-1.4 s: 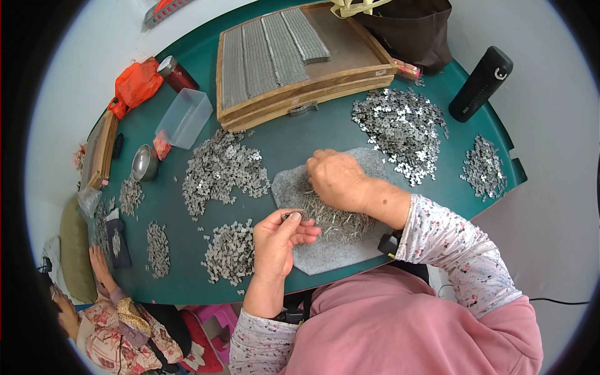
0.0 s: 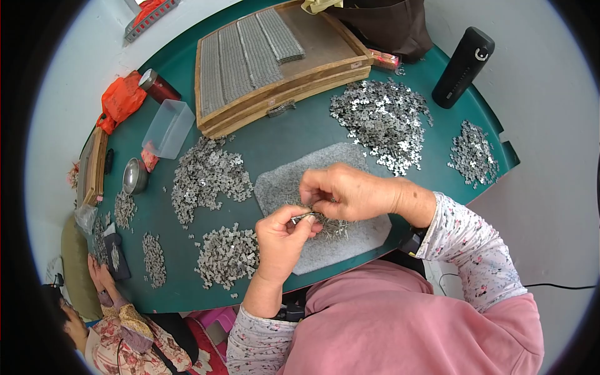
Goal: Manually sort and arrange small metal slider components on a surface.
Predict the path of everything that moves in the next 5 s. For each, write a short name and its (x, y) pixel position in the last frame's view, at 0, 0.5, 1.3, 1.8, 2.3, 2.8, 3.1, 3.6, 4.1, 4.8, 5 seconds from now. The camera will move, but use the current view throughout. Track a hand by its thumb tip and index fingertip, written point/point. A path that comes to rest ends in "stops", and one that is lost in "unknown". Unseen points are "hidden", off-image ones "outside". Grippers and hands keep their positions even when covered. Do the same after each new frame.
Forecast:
partly assembled metal link band: (301, 217) (308, 218) (315, 203) (296, 202) (286, 207) (291, 204) (293, 202) (298, 207) (298, 209) (278, 196) (275, 199)
left hand: (310, 216)/(312, 211) (321, 215)/(323, 211) (308, 201)/(315, 200) (304, 196)/(308, 204) (306, 201)/(308, 204) (309, 201)/(312, 202) (310, 198)/(314, 200) (317, 206)/(319, 202) (312, 205)/(315, 201) (293, 189)/(295, 187) (289, 191)/(290, 190)
right hand: (321, 210)/(313, 202) (325, 219)/(320, 206) (327, 214)/(324, 196) (365, 179)/(364, 167) (396, 172)/(398, 162) (440, 160)/(440, 157) (450, 172)/(451, 168) (437, 178)/(439, 172) (324, 205)/(322, 196) (344, 153)/(331, 146) (343, 151)/(332, 146)

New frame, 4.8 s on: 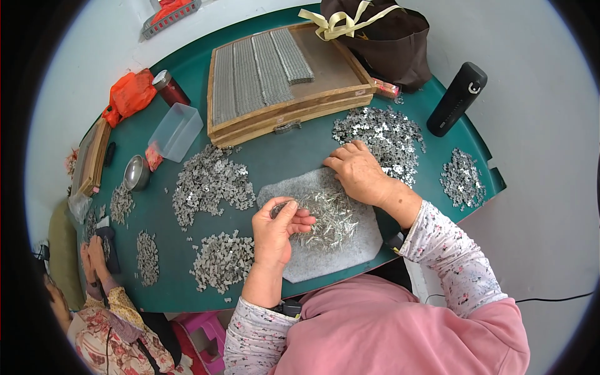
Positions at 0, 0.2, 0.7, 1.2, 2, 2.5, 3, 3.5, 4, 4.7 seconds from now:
partly assembled metal link band: (280, 207) (276, 210) (267, 206) (270, 209) (284, 211) (296, 216) (297, 217) (299, 212) (306, 208) (303, 209)
left hand: (295, 201)/(296, 200) (291, 203)/(291, 203) (281, 199)/(281, 198) (283, 203)/(284, 202) (297, 208)/(298, 204) (307, 213)/(309, 209) (310, 213)/(312, 210) (302, 208)/(305, 207) (292, 202)/(304, 206) (285, 201)/(302, 207)
right hand: (342, 173)/(332, 165) (342, 171)/(332, 165) (323, 208)/(316, 201) (346, 217)/(332, 211) (316, 191)/(315, 185) (314, 204)/(316, 200) (314, 216)/(315, 206) (315, 221)/(311, 204) (319, 207)/(314, 198) (318, 205)/(313, 199)

